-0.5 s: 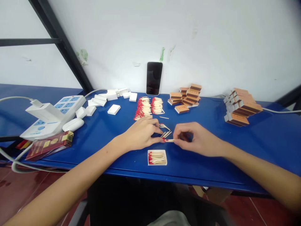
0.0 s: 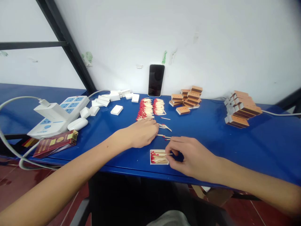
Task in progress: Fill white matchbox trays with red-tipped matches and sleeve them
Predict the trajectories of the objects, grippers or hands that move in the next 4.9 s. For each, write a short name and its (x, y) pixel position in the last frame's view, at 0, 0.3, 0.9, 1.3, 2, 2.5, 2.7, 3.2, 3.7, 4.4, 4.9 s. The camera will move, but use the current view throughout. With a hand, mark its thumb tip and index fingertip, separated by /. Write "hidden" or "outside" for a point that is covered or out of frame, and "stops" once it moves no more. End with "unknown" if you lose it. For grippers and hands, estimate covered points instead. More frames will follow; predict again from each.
red-tipped match: (168, 138) (168, 138) (168, 139) (167, 148) hidden hidden hidden hidden hidden hidden hidden
small bunch of red-tipped matches: hidden hidden (163, 126) (162, 128) (160, 133) (163, 164) (162, 163) (162, 163) (162, 163) (162, 163) hidden
small bunch of red-tipped matches: hidden hidden hidden (167, 128) (167, 128) (164, 120) (164, 119) (173, 138) (172, 140) (162, 151) hidden
red-tipped match: hidden hidden hidden hidden hidden hidden (152, 124) (153, 125) (159, 127) hidden hidden
left hand: (155, 133)/(153, 135) (154, 138)/(151, 143) (157, 127)/(158, 126) (159, 125)/(158, 127) (158, 135)/(154, 136) (159, 158)/(157, 162) (154, 149)/(156, 149) (151, 121)/(152, 123) (156, 126)/(156, 128) (155, 159)/(158, 140) (151, 159)/(153, 152)
right hand: (170, 155)/(171, 158) (167, 154)/(167, 155) (174, 139)/(177, 144) (174, 150)/(177, 153) (173, 128)/(176, 131) (168, 121)/(169, 121) (167, 119)/(169, 121) (176, 142)/(181, 143) (175, 144)/(181, 145) (168, 154)/(171, 156) (168, 167)/(160, 155)

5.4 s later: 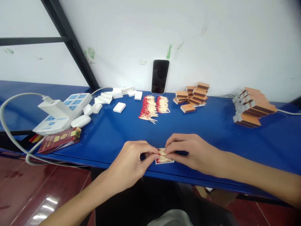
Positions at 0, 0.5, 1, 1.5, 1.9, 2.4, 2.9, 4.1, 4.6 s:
orange matchbox sleeve: (188, 109) (188, 109) (188, 109) (185, 108) (187, 152) (178, 155) (174, 166) hidden hidden
white matchbox tray: (119, 107) (119, 107) (119, 107) (119, 107) (119, 107) (119, 107) (119, 107) (139, 127) (156, 153)
orange matchbox sleeve: (182, 95) (182, 95) (182, 95) (182, 95) (182, 95) (182, 95) (182, 95) (182, 92) (191, 128)
left hand: (159, 154)/(164, 158) (160, 161)/(165, 153) (156, 163)/(164, 156) (153, 161)/(164, 156) (155, 161)/(166, 151) (157, 160)/(165, 144) (164, 187)/(166, 146) (141, 132)/(140, 119) (146, 123)/(149, 118)
right hand: (169, 157)/(164, 160) (169, 151)/(168, 155) (169, 154)/(170, 155) (190, 115)/(180, 109) (186, 159)/(177, 148) (177, 162)/(171, 150) (179, 176)/(170, 168) (184, 101)/(178, 90) (194, 132)/(184, 121)

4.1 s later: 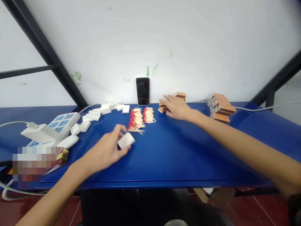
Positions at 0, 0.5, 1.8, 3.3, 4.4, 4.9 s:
white matchbox tray: (126, 141) (144, 163) (144, 163) (144, 163) (143, 164) (141, 164)
orange matchbox sleeve: (164, 103) (173, 135) hidden hidden (167, 137) (167, 137)
small bunch of red-tipped matches: hidden hidden (146, 147) (140, 165) (140, 165) (141, 170)
left hand: (129, 144)/(128, 133) (133, 135)/(136, 130) (127, 134)/(126, 137) (138, 162)/(142, 162) (136, 174)/(137, 157) (137, 173)/(140, 167)
right hand: (167, 111)/(161, 101) (176, 138)/(167, 129) (153, 147)/(158, 151) (154, 148)/(150, 147) (150, 159)/(144, 158) (142, 162)/(147, 166)

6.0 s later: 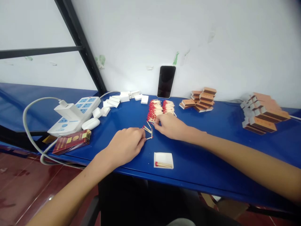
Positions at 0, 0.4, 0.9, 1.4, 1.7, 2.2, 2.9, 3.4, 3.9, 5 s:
white matchbox tray: (164, 161) (164, 161) (164, 161) (164, 161) (164, 161) (164, 161) (166, 164) (162, 153) (166, 159) (165, 159)
red-tipped match: hidden hidden (152, 127) (154, 132) (161, 160) hidden hidden hidden hidden hidden
small bunch of red-tipped matches: (147, 129) (147, 129) (147, 129) (143, 134) (143, 136) (143, 137) (168, 162) hidden hidden hidden
left hand: (146, 138)/(143, 142) (142, 146)/(138, 154) (138, 134)/(135, 140) (143, 131)/(146, 134) (140, 133)/(139, 136) (142, 136)/(137, 141) (169, 164)/(167, 164) (162, 161)/(164, 152) (163, 166)/(163, 163) (152, 129)/(151, 132)
right hand: (156, 124)/(158, 128) (152, 128)/(156, 132) (157, 127)/(160, 131) (159, 131)/(162, 137) (167, 156)/(173, 162) (173, 148)/(175, 151) (169, 160)/(173, 166) (169, 158)/(171, 165) (165, 140)/(169, 144) (157, 123)/(159, 126)

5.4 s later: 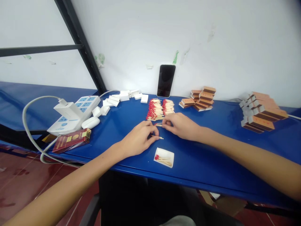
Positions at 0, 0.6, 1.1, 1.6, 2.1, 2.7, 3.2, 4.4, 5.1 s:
white matchbox tray: (164, 158) (164, 158) (164, 158) (164, 158) (164, 158) (164, 158) (164, 158) (165, 164) (165, 166)
left hand: (160, 137)/(158, 138) (151, 119)/(150, 118) (150, 120)/(149, 121) (144, 125)/(142, 127) (144, 122)/(142, 126) (157, 127)/(154, 130) (152, 131)/(152, 134) (165, 170)/(158, 160) (162, 174)/(162, 157)
right hand: (163, 126)/(165, 129) (164, 126)/(165, 130) (159, 120)/(161, 122) (168, 129)/(171, 131) (161, 124)/(161, 127) (164, 132)/(165, 135) (162, 143)/(158, 144) (173, 148)/(168, 148) (174, 152)/(167, 151)

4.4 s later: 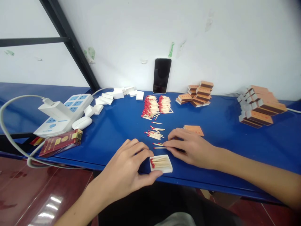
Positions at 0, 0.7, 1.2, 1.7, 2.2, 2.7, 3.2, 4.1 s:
small bunch of red-tipped matches: (159, 146) (159, 147) (160, 147) (155, 144) (175, 152) (164, 161) hidden hidden
small bunch of red-tipped matches: hidden hidden hidden (156, 136) (158, 149) (156, 162) hidden hidden
left hand: (160, 171)/(153, 161) (157, 175)/(158, 158) (145, 135)/(149, 134) (149, 137)/(153, 137) (152, 152)/(150, 155) (155, 165)/(156, 169) (157, 171)/(157, 166) (150, 137)/(149, 140)
right hand: (169, 148)/(164, 147) (170, 151)/(164, 151) (167, 152)/(165, 149) (162, 145)/(160, 147) (183, 148)/(184, 152) (175, 156)/(180, 163) (165, 165)/(164, 171) (162, 137)/(163, 141)

